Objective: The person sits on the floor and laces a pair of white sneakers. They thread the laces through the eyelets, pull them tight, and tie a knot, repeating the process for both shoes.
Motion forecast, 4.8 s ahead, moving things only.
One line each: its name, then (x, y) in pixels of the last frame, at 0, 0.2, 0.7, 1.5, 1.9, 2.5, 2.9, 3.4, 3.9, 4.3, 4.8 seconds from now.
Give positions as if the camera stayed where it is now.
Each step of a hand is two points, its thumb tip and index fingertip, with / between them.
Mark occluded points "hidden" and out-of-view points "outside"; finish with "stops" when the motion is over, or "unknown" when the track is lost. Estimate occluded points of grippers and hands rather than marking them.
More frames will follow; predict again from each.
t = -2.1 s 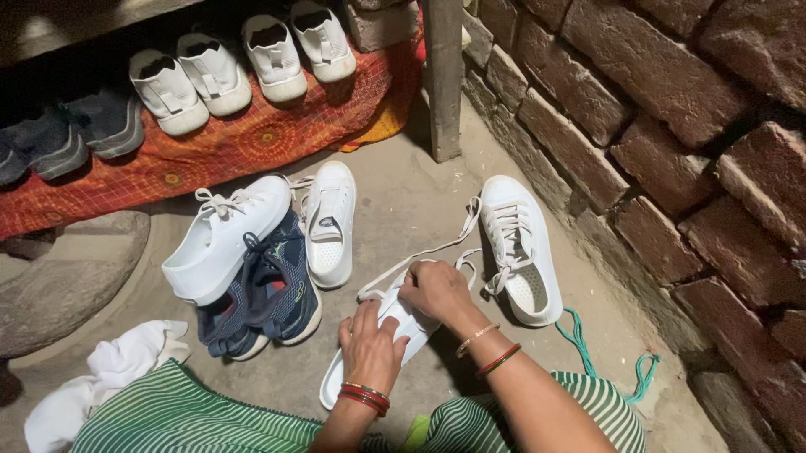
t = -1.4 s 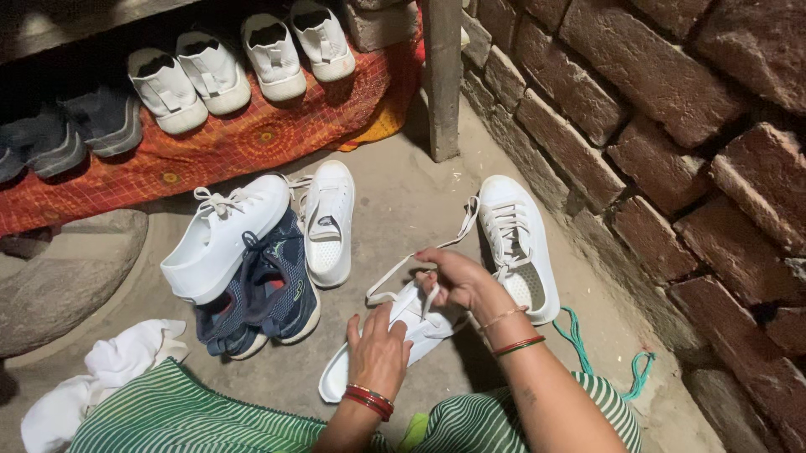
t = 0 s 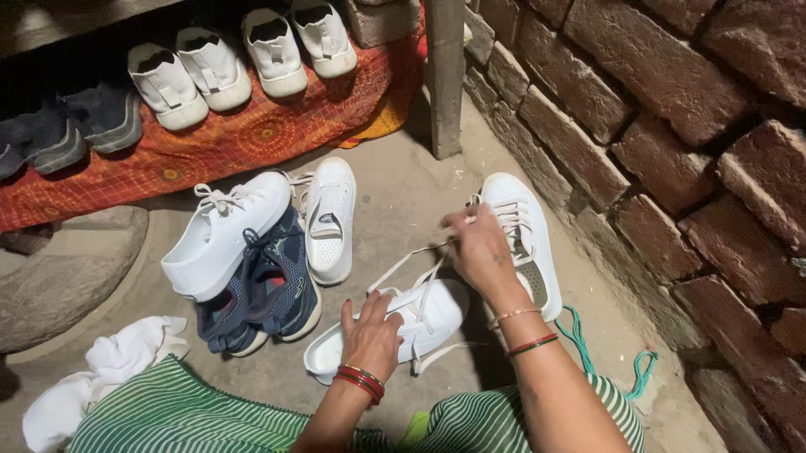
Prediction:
white sneaker: (395, 330) (396, 331) (394, 326) (392, 326) (392, 327) (387, 334) (396, 334) (389, 339) (387, 342) (393, 351) (391, 336)
white shoelace: (436, 258) (425, 277) (424, 265) (441, 245) (470, 241) (431, 259) (426, 250) (438, 254) stops
left hand: (398, 340)/(397, 328) (398, 339)/(397, 324) (398, 332)/(394, 318) (392, 343)/(393, 328) (392, 339)/(395, 325) (393, 339)/(396, 324) (396, 348)/(406, 332) (400, 343)/(402, 327) (388, 315)/(382, 309) (384, 312)/(380, 305) (361, 303)/(363, 293)
right hand: (451, 245)/(448, 227) (430, 304)/(418, 301) (426, 277)/(421, 269) (458, 216)/(462, 211) (522, 196)/(521, 191) (426, 297)/(419, 298) (432, 243)/(431, 233) (417, 305)/(424, 294) (403, 316)/(416, 298) (402, 312)/(413, 302) (434, 279)/(450, 273)

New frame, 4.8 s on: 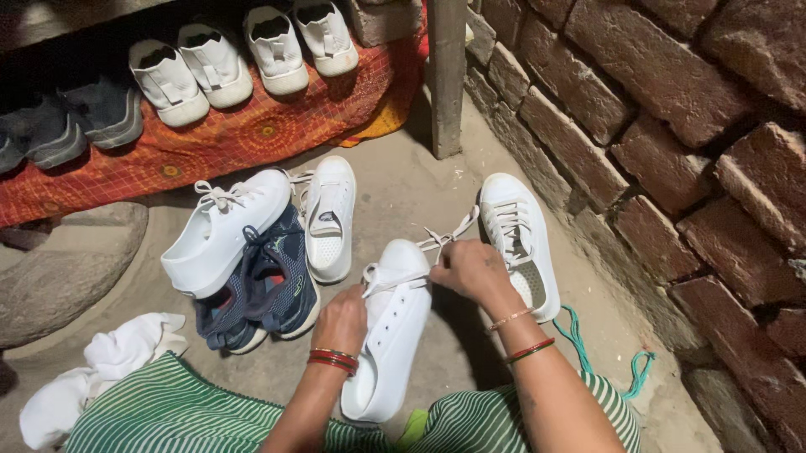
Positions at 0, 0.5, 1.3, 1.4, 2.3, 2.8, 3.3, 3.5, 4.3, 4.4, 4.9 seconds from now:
white shoelace: (435, 252) (428, 248) (437, 258) (432, 258) (420, 255) (435, 256) (430, 251) (428, 253) (416, 270) (416, 265) (438, 248)
left hand: (359, 299)/(361, 290) (370, 305)/(366, 295) (361, 302)/(361, 304) (366, 305)/(363, 305) (370, 315)/(363, 301) (361, 310)/(360, 299) (375, 310)/(363, 293) (375, 311)/(364, 291) (359, 302)/(368, 286) (358, 301)/(367, 285) (388, 308)/(374, 285)
right hand: (432, 275)/(448, 270) (388, 296)/(390, 288) (481, 241)/(501, 239) (464, 246)/(478, 239) (390, 304)/(396, 286) (503, 220)/(517, 218) (396, 294)/(391, 283) (390, 290)/(390, 288) (425, 300)/(425, 296) (418, 288)/(418, 280) (423, 266)/(420, 262)

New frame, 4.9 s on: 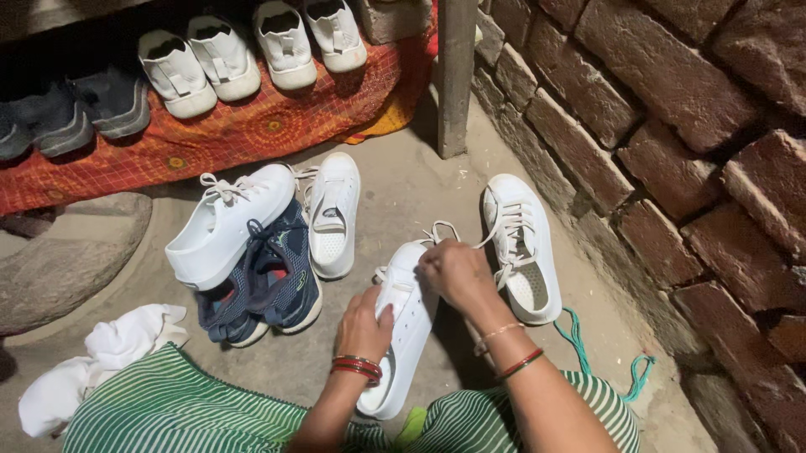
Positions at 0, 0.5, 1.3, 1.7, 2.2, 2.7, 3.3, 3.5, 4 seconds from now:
white shoelace: (443, 249) (446, 252) (446, 251) (442, 253) (425, 254) (452, 289) (474, 280) (447, 274) (455, 278)
left hand: (391, 307)/(378, 284) (416, 341)/(380, 288) (416, 338)/(378, 287) (422, 327)/(382, 277) (411, 313)/(376, 285) (401, 332)/(369, 279) (410, 336)/(380, 276) (410, 334)/(379, 275) (420, 335)/(382, 274)
right hand: (428, 266)/(425, 262) (414, 291)/(415, 289) (395, 292)/(408, 292) (384, 288)/(395, 286) (377, 301)/(373, 295) (576, 309)/(569, 304) (589, 177)/(573, 164) (444, 260)/(446, 237) (407, 284)/(418, 280)

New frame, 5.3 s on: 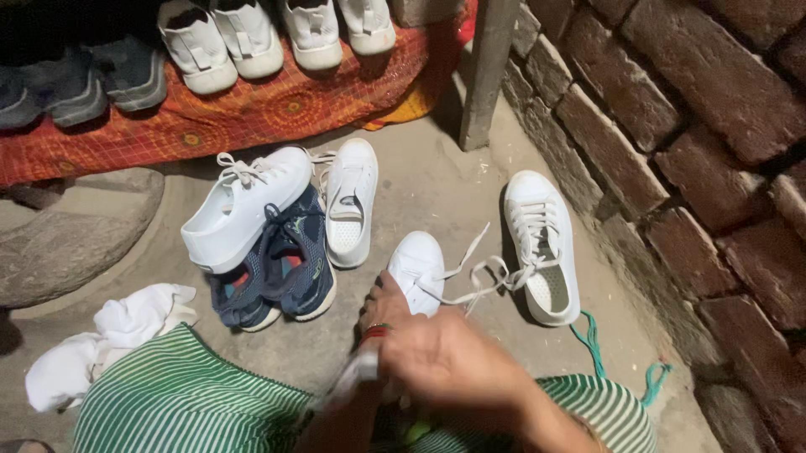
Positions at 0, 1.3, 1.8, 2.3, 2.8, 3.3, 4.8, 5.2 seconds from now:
white sneaker: (408, 302) (403, 320) (406, 318) (411, 316) (418, 312) (412, 324) (400, 238) (400, 247)
white shoelace: (456, 292) (445, 284) (448, 297) (465, 298) (450, 262) (450, 279) (494, 252) (470, 260)
left hand: (418, 324)/(379, 277) (425, 321)/(379, 268) (423, 331)/(380, 270) (425, 331)/(386, 272) (435, 329)/(391, 273) (425, 337)/(384, 277) (447, 260)/(420, 210) (459, 285)/(460, 284)
right hand: (404, 367)/(426, 379) (403, 291)/(404, 310) (459, 290)/(458, 315) (519, 276)/(514, 309) (530, 180)/(524, 198) (459, 256)/(468, 257) (507, 225)/(512, 220) (521, 215)/(520, 208)

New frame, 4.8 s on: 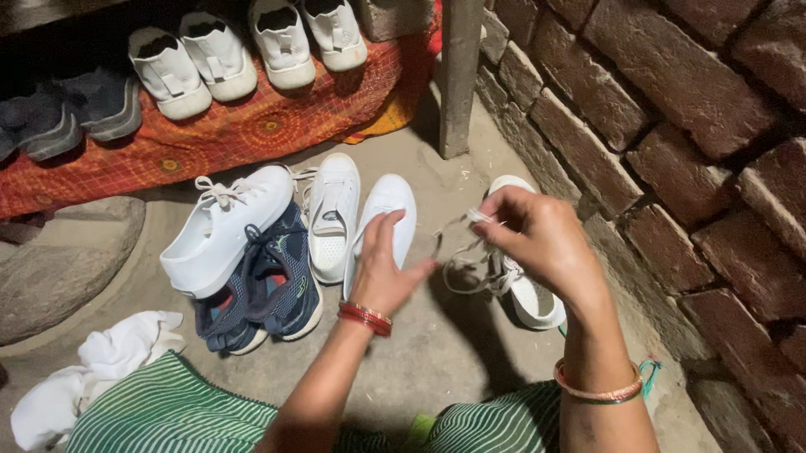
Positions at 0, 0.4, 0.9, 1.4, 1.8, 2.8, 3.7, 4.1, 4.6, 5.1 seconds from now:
white sneaker: (525, 255) (525, 255) (529, 259) (514, 254) (455, 275) (446, 285) (446, 288) (447, 288) stops
white shoelace: (469, 252) (445, 261) (245, 288) (113, 353) (132, 345) stops
white shoelace: (506, 267) (506, 267) (506, 267) (515, 270) (463, 279) (443, 277) (453, 303) (456, 302) (460, 295) (460, 292)
left hand: (429, 261)/(399, 213) (441, 285)/(443, 285) (210, 255)/(217, 250) (137, 279)/(50, 295) (431, 303)/(409, 245) (422, 283)/(424, 272) (431, 297)/(430, 288) (425, 289)/(422, 282) stops
right hand: (484, 224)/(488, 218) (494, 213)/(493, 206) (531, 270)/(540, 221) (528, 248)/(530, 219) (467, 279)/(464, 266) (438, 281)/(436, 266) (448, 288)/(448, 280) (448, 291)/(445, 281) (444, 288)/(446, 279) (442, 281)/(452, 277)

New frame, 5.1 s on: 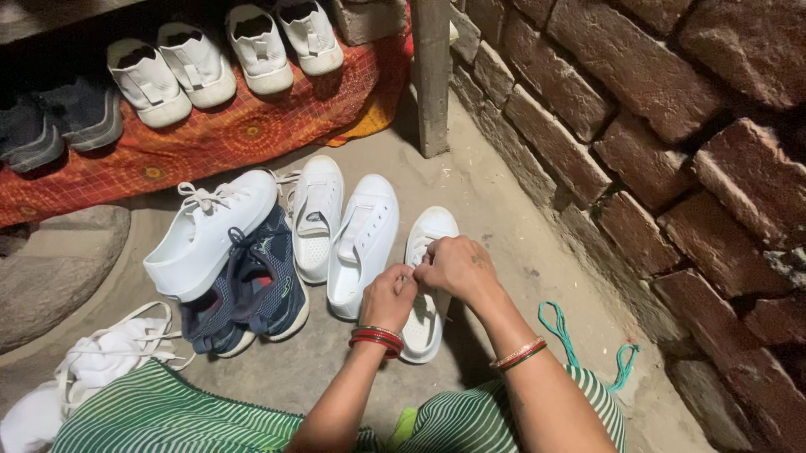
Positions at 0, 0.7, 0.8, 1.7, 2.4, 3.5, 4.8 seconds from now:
white shoelace: (418, 271) (417, 274) (418, 276) (413, 277) (412, 276) (444, 269) (431, 265)
left hand: (412, 282)/(409, 278) (410, 287)/(407, 282) (412, 286)/(411, 283) (405, 279)/(403, 275) (405, 280)/(408, 281) (405, 290)/(395, 262) (402, 298)/(396, 284)
right hand: (422, 271)/(432, 268) (421, 275)/(433, 275) (422, 273)/(434, 275) (414, 259)/(418, 264) (423, 274)/(422, 268) (526, 188)/(569, 170) (439, 284)/(447, 279)

